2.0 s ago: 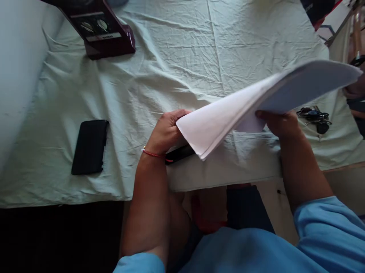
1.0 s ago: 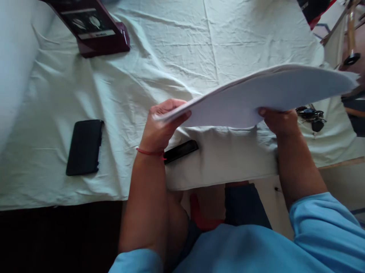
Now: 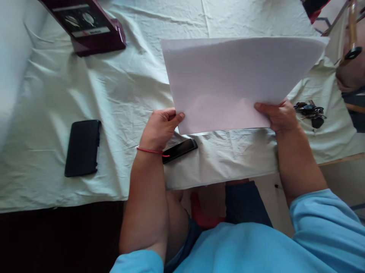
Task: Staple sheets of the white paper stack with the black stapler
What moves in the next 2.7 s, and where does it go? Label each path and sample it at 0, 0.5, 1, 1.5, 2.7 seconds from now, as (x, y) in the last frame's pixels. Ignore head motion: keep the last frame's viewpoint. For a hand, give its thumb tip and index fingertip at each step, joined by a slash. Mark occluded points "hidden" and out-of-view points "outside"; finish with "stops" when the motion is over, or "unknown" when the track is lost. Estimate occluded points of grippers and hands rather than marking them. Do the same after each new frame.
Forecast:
white paper stack: (235, 83) (233, 90) (233, 94) stops
left hand: (188, 114)/(175, 124) (188, 118)/(182, 124) (184, 129)/(182, 125) (190, 145)/(176, 144) (191, 139)/(178, 143)
right hand: (252, 107)/(258, 98) (251, 108)/(257, 101) (250, 110)/(256, 104) stops

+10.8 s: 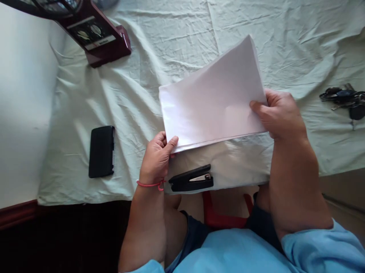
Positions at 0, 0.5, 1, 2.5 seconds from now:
white paper stack: (214, 102) (224, 93) (224, 90) (209, 71)
left hand: (184, 134)/(178, 136) (181, 131)/(170, 137) (162, 120)/(166, 130) (163, 121)/(166, 123)

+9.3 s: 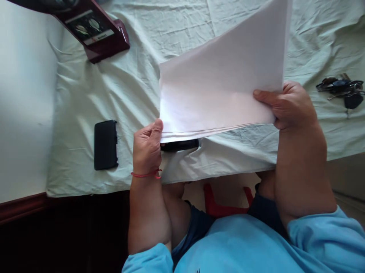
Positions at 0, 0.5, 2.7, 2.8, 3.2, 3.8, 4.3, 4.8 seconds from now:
white paper stack: (225, 82) (227, 71) (208, 55) (206, 66) (213, 84) (215, 79) (222, 82) (231, 81)
left hand: (165, 117)/(163, 136) (169, 121)/(167, 132) (160, 111)/(148, 121) (163, 113)/(152, 118) (157, 106)/(152, 109) (169, 113)/(159, 114) (176, 109)/(170, 115) (186, 154)/(186, 142)
right hand: (250, 95)/(255, 89) (255, 90)/(261, 83) (251, 89)/(265, 79) (246, 100)/(261, 83) (247, 96)/(265, 82) (241, 103)/(254, 88) (245, 101)/(253, 103) (251, 103)/(255, 101)

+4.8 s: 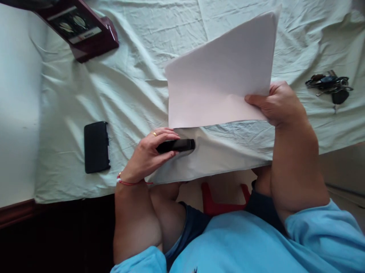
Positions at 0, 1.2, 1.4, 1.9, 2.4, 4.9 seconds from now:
white paper stack: (224, 80) (225, 84) (226, 84) (225, 85) (228, 69) (210, 78)
black stapler: (176, 146) (162, 137) (163, 137) (164, 138) (170, 142) (174, 153)
left hand: (180, 153)/(181, 142) (168, 141)/(166, 132) (169, 139)/(167, 132) (171, 138)/(167, 134) (176, 144)/(173, 139) (153, 118)/(148, 125)
right hand: (244, 101)/(248, 99) (247, 103)/(249, 100) (247, 103)/(249, 101) (248, 102)/(251, 101) (249, 92)/(254, 88) (239, 91)/(246, 86)

